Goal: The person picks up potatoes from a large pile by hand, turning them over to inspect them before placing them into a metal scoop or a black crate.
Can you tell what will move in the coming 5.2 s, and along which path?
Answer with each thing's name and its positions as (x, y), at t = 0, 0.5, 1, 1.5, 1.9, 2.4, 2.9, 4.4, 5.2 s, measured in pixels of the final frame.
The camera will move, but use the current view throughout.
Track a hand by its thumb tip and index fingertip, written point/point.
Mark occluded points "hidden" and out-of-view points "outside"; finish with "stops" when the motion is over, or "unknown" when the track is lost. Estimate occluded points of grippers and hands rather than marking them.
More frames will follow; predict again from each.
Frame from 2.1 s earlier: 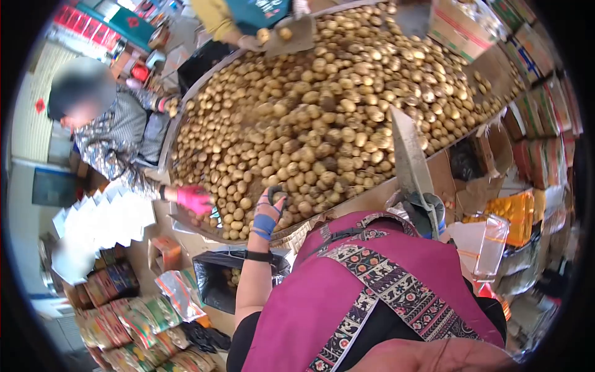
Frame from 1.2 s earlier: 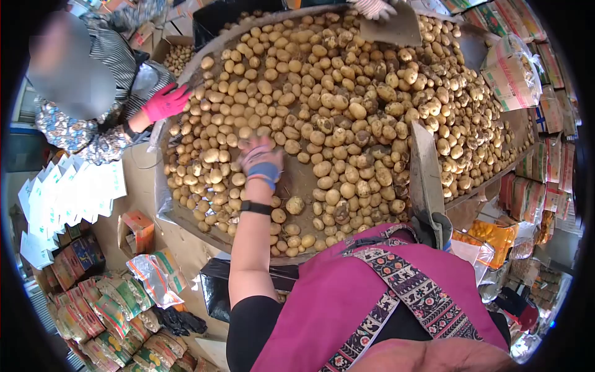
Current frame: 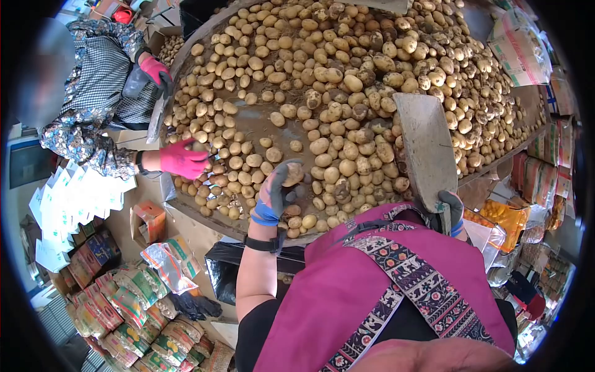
metal scoop: (427, 149) (437, 142) (444, 143) (428, 140) (426, 145) (431, 144) (420, 146) (440, 157) (447, 181)
round scuffed potato: (293, 174) (317, 138) hidden hidden hidden hidden hidden hidden hidden
dirty brown potato: hidden hidden hidden hidden hidden hidden hidden (315, 171) (446, 191)
left hand: (295, 176)/(298, 163) (316, 125)/(319, 125) (327, 106)/(319, 84) (323, 82)/(326, 59) (312, 113)/(305, 96) (313, 108)/(308, 91) (265, 124)/(259, 122) (328, 175)/(314, 153) (389, 166)/(385, 155)
right hand: (443, 193)/(430, 176) (451, 186)/(439, 172) (455, 186)/(449, 181) (446, 187)/(441, 183) (443, 193)/(437, 189) (450, 194)/(445, 189) (441, 199)/(436, 194) (453, 207)/(450, 202) (453, 229)/(451, 223)

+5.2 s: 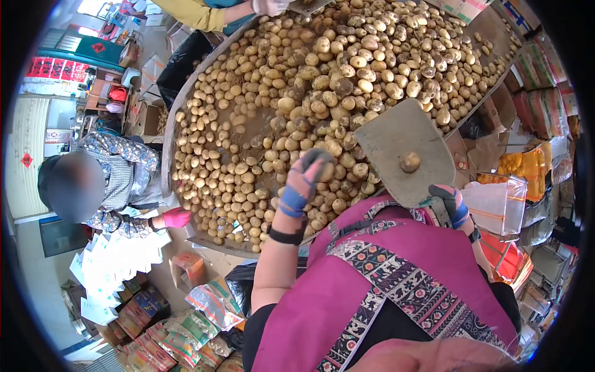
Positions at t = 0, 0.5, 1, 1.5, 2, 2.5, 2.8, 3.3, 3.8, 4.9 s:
metal scoop: (407, 152) (419, 151) (415, 159) (422, 147) (401, 137) (378, 147) (375, 146) (382, 133) (386, 133) (398, 130)
dirty brown potato: (410, 162) (421, 161) (418, 168) (423, 177) (402, 167) (381, 175) (382, 177) (387, 151) (388, 152) (401, 147)
mud-patched potato: hidden hidden (366, 170) (429, 156) (407, 144) (382, 154) (385, 152) (396, 127) (397, 129) (420, 142)
smooth yellow potato: hidden hidden hidden hidden hidden (326, 157) (363, 159) (405, 152) (405, 151) (415, 162)
round yellow potato: hidden hidden hidden hidden hidden hidden hidden hidden (283, 124) (412, 122)
left hand: (317, 159)/(316, 151) (339, 162)/(334, 140) (345, 153)/(347, 150) (320, 197)/(322, 176) (309, 164)/(302, 145) (296, 140)/(295, 129) (292, 107)/(282, 93) (266, 119)/(258, 111) (288, 121)/(284, 117) (296, 95)/(284, 80)
right hand: (433, 197)/(429, 191) (444, 198)/(438, 193) (438, 199)/(434, 193) (448, 195)/(445, 192) (433, 193)/(430, 187) (410, 193)/(407, 187) (412, 195)/(408, 189) (417, 177)/(410, 171) (419, 177)/(413, 169) (430, 176)/(426, 174)

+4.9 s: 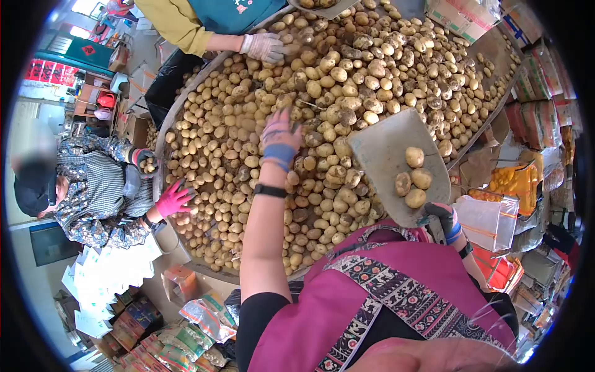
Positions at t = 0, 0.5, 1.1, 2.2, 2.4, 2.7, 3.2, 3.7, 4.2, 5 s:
metal scoop: (401, 166) (411, 165) (411, 163) (408, 178) (420, 171) (424, 169) (420, 173) (407, 175) (397, 176) (387, 180)
dirty brown potato: (403, 183) (411, 184) (409, 182) (410, 188) (425, 178) (427, 175) (423, 179) (411, 183) (399, 181) (391, 185)
mud-patched potato: (421, 179) (430, 180) (430, 178) (426, 189) (442, 183) (442, 180) (439, 184) (428, 186) (418, 184) (409, 187)
smooth yellow potato: (416, 198) (424, 199) (426, 203) (415, 208) (429, 198) (433, 198) (426, 202) (414, 204) (405, 202) (397, 206)
round yellow potato: (415, 157) (418, 163) (416, 163) (418, 171) (438, 163) (437, 161) (434, 165) (422, 165) (410, 164) (400, 166)
oval speckled potato: hidden hidden (422, 192) (399, 201) (411, 184) (415, 176) (409, 179) (395, 185) (385, 183) (377, 187)
large pale potato: hidden hidden hidden (398, 174) (418, 162) (419, 157) (416, 160) (401, 164) (389, 163) (378, 166)
left hand: (297, 126)/(284, 108) (316, 113)/(302, 95) (340, 120)/(332, 100) (356, 180)/(354, 157) (337, 204)/(335, 179) (308, 190)/(300, 175) (308, 207)/(299, 187) (320, 216)/(314, 192) (279, 208)/(263, 191) (285, 229)/(276, 213)
right hand: (430, 212)/(425, 210) (437, 210)/(432, 208) (436, 216)/(433, 209) (437, 226)/(432, 221) (447, 214)/(442, 212) (449, 209)/(444, 207) (445, 213)/(440, 208) (437, 222)/(432, 217) (430, 212)/(424, 211) (424, 219)/(418, 215)

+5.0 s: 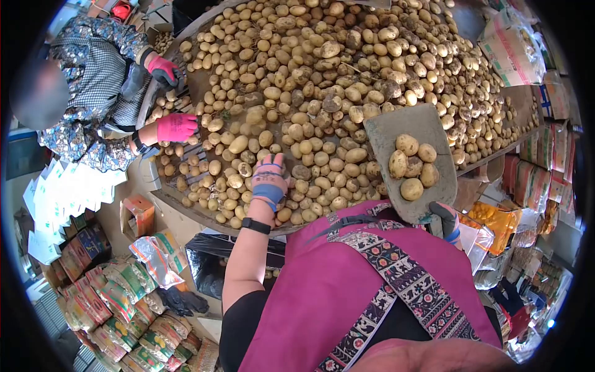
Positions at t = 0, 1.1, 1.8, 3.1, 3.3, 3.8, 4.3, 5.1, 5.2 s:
metal scoop: (410, 160) (384, 151) (376, 154) (378, 148) (377, 148) (376, 150) (358, 148) (362, 158) (362, 158)
dirty brown potato: (413, 166) (387, 157) (379, 161) (380, 158) (380, 157) (377, 162) (371, 164) (361, 169) (361, 168)
mud-patched potato: (429, 175) (407, 163) (400, 164) (403, 160) (403, 160) (400, 162) (393, 164) (382, 168) (382, 168)
smooth yellow potato: (412, 189) (393, 185) (387, 187) (391, 184) (389, 181) (388, 184) (382, 186) (373, 190) (373, 190)
round yellow potato: (427, 153) (398, 141) (390, 144) (393, 139) (394, 137) (389, 143) (366, 148) stops
oval speckled potato: (398, 164) (369, 162) (360, 167) (359, 160) (360, 157) (354, 165) (333, 172) (341, 172) (339, 171)
large pale potato: (406, 144) (374, 140) (364, 145) (367, 137) (369, 133) (362, 143) (340, 153) (345, 152) (345, 151)
pale spotted potato: hidden (386, 174) (378, 177) (382, 175) (376, 182) (370, 183) (365, 184) (356, 186) (356, 186)
blemished yellow potato: hidden hidden (284, 150) (416, 164) (425, 167) (421, 169) (399, 173) (316, 178) (311, 176)
left hand: (287, 176)/(282, 156) (268, 165)/(254, 141) (277, 150)/(285, 137) (286, 194)/(268, 176) (278, 200)/(263, 184) (307, 194)/(290, 168) (399, 192)/(404, 162) (325, 179)/(324, 163) (319, 177)/(322, 165)
right hand: (434, 209)/(429, 204) (421, 200)/(413, 197) (414, 203)/(409, 198) (415, 197)/(408, 190) (417, 198)/(411, 193) (414, 202)/(408, 194) (397, 193)/(387, 172) (399, 197)/(390, 182) (399, 198)/(390, 183)

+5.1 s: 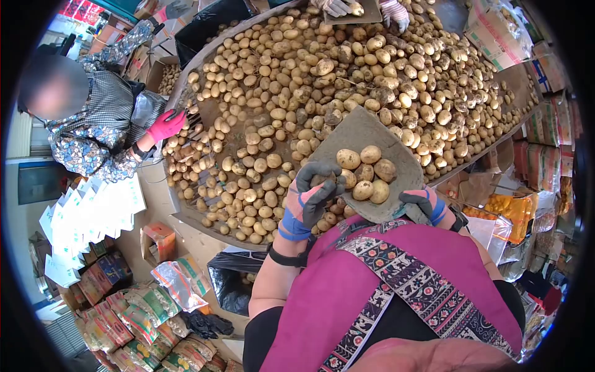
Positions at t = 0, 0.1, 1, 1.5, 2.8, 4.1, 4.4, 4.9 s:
metal scoop: (364, 163) (365, 163) (365, 164) (365, 164) (366, 165) (386, 142) (384, 146) (386, 149)
dirty brown potato: (364, 173) (365, 172) (364, 172) (364, 173) (365, 173) (386, 149) (383, 153) (384, 153)
mud-patched potato: (384, 169) (384, 170) (385, 169) (384, 170) (385, 171) (407, 149) (404, 154) (404, 156)
smooth yellow potato: (378, 192) (378, 191) (378, 191) (378, 191) (378, 192) (397, 172) (394, 177) (393, 178)
round yellow potato: (370, 154) (370, 154) (371, 154) (371, 155) (372, 156) (404, 129) (400, 133) (401, 137)
oval speckled potato: (347, 179) (345, 178) (345, 176) (345, 177) (346, 177) (371, 136) (369, 142) (372, 142)
large pale potato: (348, 159) (348, 158) (349, 158) (349, 159) (350, 159) (388, 117) (385, 124) (386, 125)
pale spotted potato: (363, 190) (363, 190) (362, 189) (362, 188) (362, 189) (384, 167) stops
blemished yellow potato: (321, 183) (316, 182) (310, 179) (305, 184) (309, 191) (415, 172) (413, 176) (411, 178)
small damaged potato: hidden hidden hidden hidden hidden hidden (261, 195) (257, 175)
left hand: (328, 183)/(327, 169) (323, 182)/(325, 172) (315, 182)/(315, 165) (314, 184)/(306, 162) (299, 179)/(307, 171) (265, 202)/(255, 184) (262, 196)/(255, 186) (254, 178)/(250, 166)
right hand: (404, 195)/(394, 182) (404, 196)/(394, 183) (402, 199)/(395, 195) (402, 196)/(394, 190) (403, 197)/(396, 192) (426, 180)/(417, 179) (422, 189)/(413, 186) (420, 194)/(412, 190)

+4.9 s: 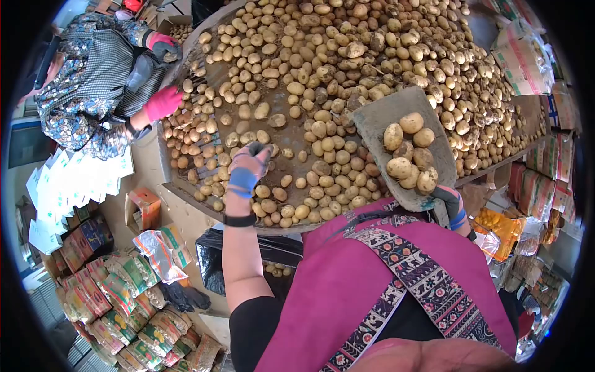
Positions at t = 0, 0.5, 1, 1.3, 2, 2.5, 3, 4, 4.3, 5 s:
metal scoop: (406, 147) (400, 148) (265, 236) (243, 262) (290, 191) (445, 158) (481, 165) (464, 172) (452, 164) (444, 168)
dirty brown potato: (403, 151) (397, 157) (268, 243) hidden hidden hidden hidden hidden hidden hidden
mud-patched potato: (423, 157) (420, 161) (280, 229) hidden hidden hidden hidden hidden hidden hidden
smooth yellow potato: (409, 178) (407, 181) (290, 248) hidden hidden hidden hidden hidden hidden hidden
round yellow potato: (424, 138) (420, 141) (260, 224) hidden hidden hidden hidden hidden hidden hidden
oval speckled potato: (393, 137) (387, 140) (254, 250) hidden hidden hidden hidden hidden hidden hidden
large pale potato: (411, 123) (408, 123) (242, 229) hidden hidden hidden hidden hidden hidden hidden
pale spotted potato: (399, 167) (393, 175) (281, 258) hidden hidden hidden hidden hidden hidden hidden
blemished yellow potato: (427, 180) (424, 184) (300, 243) hidden hidden hidden hidden hidden hidden hidden
small damaged potato: (266, 152) (274, 186) (302, 263) (297, 273) (331, 255) (436, 212) hidden hidden hidden hidden
left hand: (263, 154)/(259, 141) (267, 170)/(277, 158) (308, 269)/(305, 251) (304, 280)/(297, 264) (319, 251)/(322, 234) (431, 212)/(431, 204) (466, 205)/(463, 201) (351, 186)/(343, 160) (309, 151)/(303, 130) (230, 102)/(214, 94)
right hand: (433, 199)/(425, 192) (434, 195)/(426, 186) (312, 247)/(287, 213) (270, 259)/(234, 234) (335, 226)/(324, 224) (450, 210)/(437, 200) (517, 254)/(517, 248) (467, 213)/(464, 210) (458, 214)/(454, 208) (448, 211)/(443, 205)

